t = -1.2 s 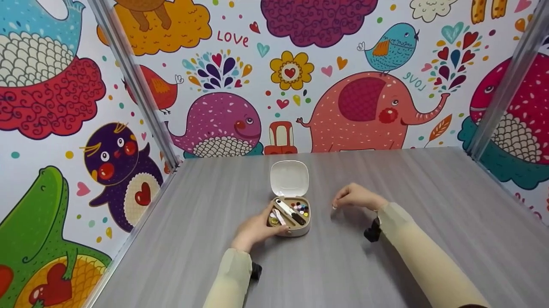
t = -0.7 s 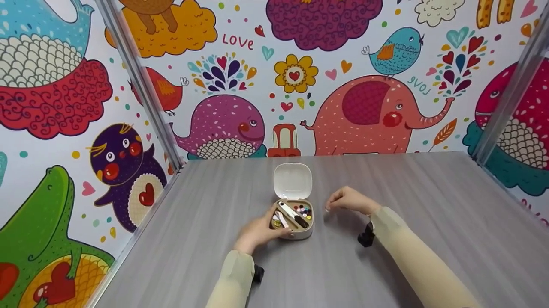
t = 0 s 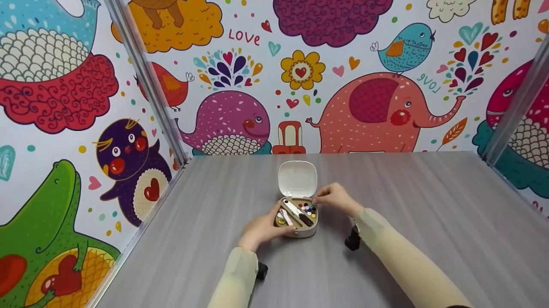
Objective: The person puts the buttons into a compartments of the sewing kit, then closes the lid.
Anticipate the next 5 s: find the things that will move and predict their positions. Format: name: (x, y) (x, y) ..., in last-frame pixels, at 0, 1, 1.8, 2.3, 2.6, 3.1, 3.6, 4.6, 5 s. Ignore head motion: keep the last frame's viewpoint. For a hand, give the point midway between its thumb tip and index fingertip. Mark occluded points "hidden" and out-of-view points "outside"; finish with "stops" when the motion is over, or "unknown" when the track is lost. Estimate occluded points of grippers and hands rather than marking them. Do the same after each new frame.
left hand: (287, 217) (288, 217) (288, 217) (288, 217) (287, 218) (280, 209) (276, 186) (283, 174) (285, 171)
right hand: (313, 205) (309, 206) (315, 212) (310, 218) stops

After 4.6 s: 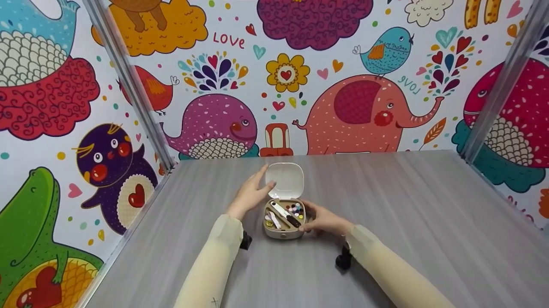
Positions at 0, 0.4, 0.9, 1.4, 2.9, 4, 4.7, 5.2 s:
left hand: (271, 176) (272, 173) (275, 174) (278, 174) (277, 178) (282, 193) (282, 206) (284, 219)

